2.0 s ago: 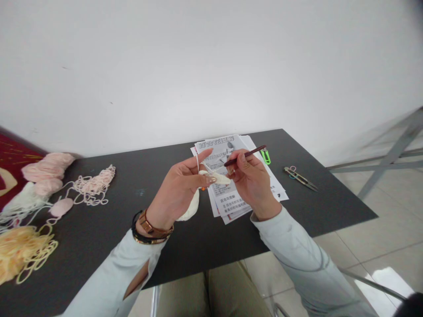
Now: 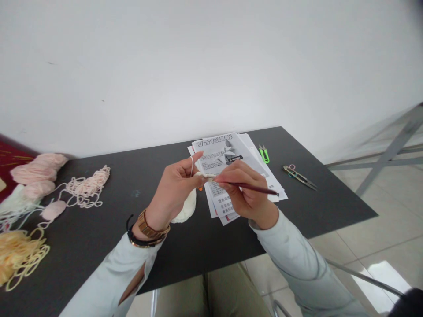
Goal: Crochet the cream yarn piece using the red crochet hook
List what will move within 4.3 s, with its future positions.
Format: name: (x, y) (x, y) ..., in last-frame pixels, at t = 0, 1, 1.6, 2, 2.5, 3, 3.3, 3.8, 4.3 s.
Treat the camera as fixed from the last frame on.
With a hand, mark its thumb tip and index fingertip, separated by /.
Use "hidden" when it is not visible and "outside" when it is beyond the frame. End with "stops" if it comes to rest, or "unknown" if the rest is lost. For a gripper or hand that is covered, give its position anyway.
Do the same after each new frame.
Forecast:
dark red crochet hook: (243, 185) (219, 180) (233, 182) (222, 189) (239, 189) (257, 165) (257, 162) (238, 160) (230, 161)
cream crocheted piece: (207, 176) (207, 166) (205, 161) (204, 164) (208, 162) (213, 172) (214, 179) (210, 170) (212, 176)
left hand: (212, 179)/(210, 157) (204, 169)/(196, 144) (206, 167)/(194, 138) (202, 167)/(200, 143) (207, 167)/(197, 138) (212, 185)/(214, 157) (212, 191)/(217, 177) (207, 176)/(217, 158) (198, 177)/(218, 159)
right hand: (222, 183)/(216, 185) (216, 188)/(202, 179) (218, 180)/(211, 172) (219, 192)/(203, 184) (223, 182)/(214, 178) (240, 165)/(233, 168) (244, 161)/(239, 166) (229, 154)/(223, 160) (224, 158)/(220, 163)

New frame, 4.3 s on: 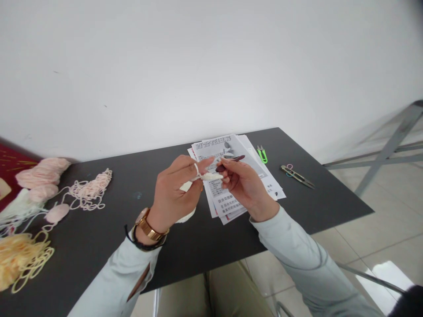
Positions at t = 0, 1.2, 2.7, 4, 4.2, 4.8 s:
dark red crochet hook: (229, 161) (235, 162) (227, 193) (245, 165) (239, 162) (232, 162)
cream crocheted piece: (211, 176) (208, 170) (207, 169) (199, 184) (202, 184) (214, 174)
left hand: (198, 177)/(216, 160) (208, 167)/(205, 154) (207, 170)/(203, 151) (198, 184)/(205, 161) (202, 184)/(206, 164) (210, 179)/(217, 164)
right hand: (222, 159)/(219, 164) (229, 157)/(223, 158) (219, 188)/(204, 181) (236, 165)/(233, 164) (235, 158)/(230, 161) (227, 155)/(222, 162)

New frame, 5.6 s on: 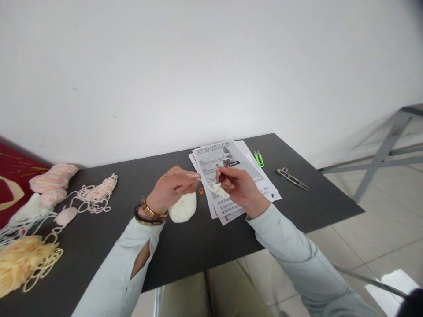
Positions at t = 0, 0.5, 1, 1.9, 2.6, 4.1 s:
dark red crochet hook: (222, 175) (226, 167) (225, 168) (221, 192) (236, 177) (243, 176)
cream crocheted piece: (219, 189) (214, 188) (210, 180) (201, 174) (199, 177) (197, 184)
left hand: (200, 175)/(181, 198) (212, 193)/(226, 167) (213, 177)/(198, 151) (209, 173)/(185, 149) (202, 175)/(193, 140) (201, 180)/(196, 140)
right hand: (219, 169)/(219, 174) (218, 168)/(222, 177) (222, 165)/(217, 168) (217, 188)/(203, 179) (224, 176)/(223, 172) (231, 178)/(227, 175)

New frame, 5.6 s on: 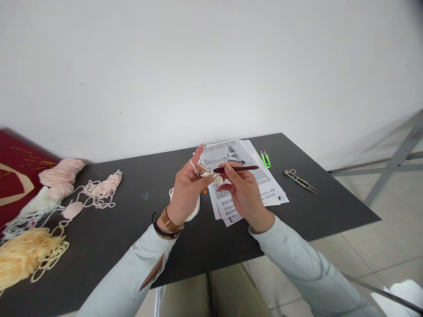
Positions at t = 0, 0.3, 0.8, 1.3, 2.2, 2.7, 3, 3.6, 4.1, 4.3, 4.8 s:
dark red crochet hook: (234, 169) (234, 174) (233, 173) (236, 167) (241, 166) (237, 185) (237, 167) (239, 165) (239, 167) (238, 167) (248, 164)
cream crocheted piece: (213, 178) (211, 178) (213, 185) (216, 181) (213, 177) (211, 171) (212, 173) (217, 185) (218, 187) (218, 188) (214, 180)
left hand: (218, 176)/(203, 145) (220, 175)/(204, 148) (215, 185)/(216, 161) (218, 178)/(209, 151) (216, 177)/(202, 146) (213, 173)/(208, 153) (212, 174)/(211, 154) (216, 184)/(214, 160) (218, 187)/(216, 161) (218, 188)/(216, 160) (217, 183)/(209, 152)
right hand: (226, 166)/(222, 166) (217, 174)/(220, 170) (216, 181)/(218, 176) (225, 165)/(221, 167) (229, 165)/(228, 162) (226, 181)/(221, 177) (234, 165)/(229, 162) (236, 163)/(232, 166) (236, 162)/(233, 166) (236, 162)/(232, 167) (240, 160)/(237, 164)

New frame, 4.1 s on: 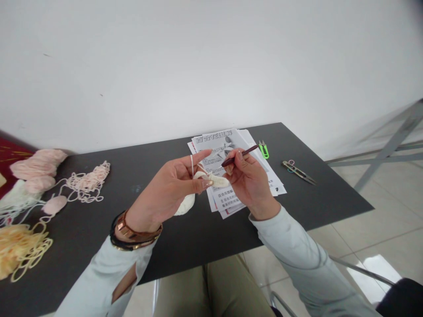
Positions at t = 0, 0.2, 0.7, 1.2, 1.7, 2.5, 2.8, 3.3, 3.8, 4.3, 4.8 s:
dark red crochet hook: (238, 157) (238, 157) (249, 154) (251, 154) (242, 155) (245, 167) (250, 171) (254, 174) (250, 163) (260, 157) (252, 175)
cream crocheted piece: (214, 180) (214, 180) (210, 172) (212, 175) (212, 170) (212, 171) (214, 175) (217, 176) (216, 176) (209, 174) (208, 176)
left hand: (214, 180)/(213, 151) (215, 181)/(212, 149) (213, 175)/(205, 141) (216, 178)/(206, 144) (215, 171)/(208, 146) (213, 167)/(208, 144) (213, 172)/(206, 140) (216, 175)/(206, 138) (218, 175)/(204, 134) (207, 175)/(199, 132) (211, 174)/(208, 144)
right hand: (235, 151)/(232, 157) (235, 151)/(231, 158) (240, 150)/(236, 154) (244, 146)/(239, 158) (237, 148)/(231, 156) (221, 170)/(230, 165) (226, 173)/(234, 168) (227, 177)/(238, 171) (232, 163)/(236, 161) (246, 150)/(246, 160) (231, 168)/(233, 174)

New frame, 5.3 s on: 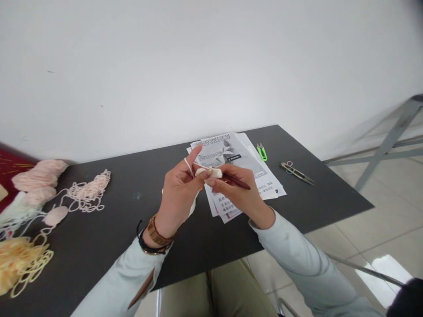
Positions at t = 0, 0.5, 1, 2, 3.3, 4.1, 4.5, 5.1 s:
dark red crochet hook: (232, 178) (235, 177) (235, 179) (261, 162) (259, 176) (252, 174) (238, 176) (239, 170)
cream crocheted piece: (211, 173) (212, 173) (214, 174) (208, 169) (201, 175) (200, 174) (205, 173) (211, 175)
left hand: (211, 170)/(202, 146) (210, 170)/(205, 146) (212, 171)/(204, 143) (207, 169)/(188, 136) (203, 168)/(197, 140) (204, 164)/(197, 140) (207, 168)/(184, 136) (210, 171)/(181, 139)
right hand: (209, 181)/(211, 179) (218, 169)/(216, 175) (220, 170)/(218, 178) (255, 156)/(245, 161) (242, 173)/(238, 171) (234, 172)/(230, 169) (222, 177)/(217, 170) (215, 174)/(220, 167)

